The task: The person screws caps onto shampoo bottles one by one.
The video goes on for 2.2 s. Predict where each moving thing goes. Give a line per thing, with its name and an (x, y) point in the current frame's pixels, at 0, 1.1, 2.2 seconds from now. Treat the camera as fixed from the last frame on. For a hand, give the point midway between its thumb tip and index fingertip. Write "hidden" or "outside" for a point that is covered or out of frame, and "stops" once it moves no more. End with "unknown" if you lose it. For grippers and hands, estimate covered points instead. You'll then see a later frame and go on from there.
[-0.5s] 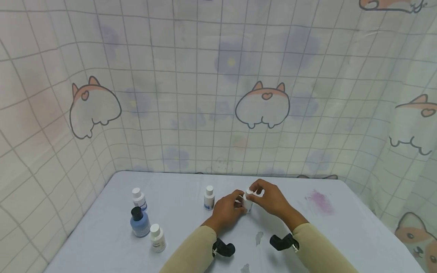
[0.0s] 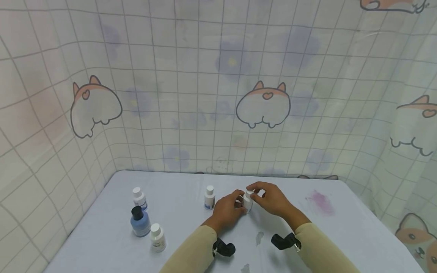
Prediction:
left hand: (244, 199) (242, 201) (234, 208)
right hand: (247, 190) (248, 191) (257, 193)

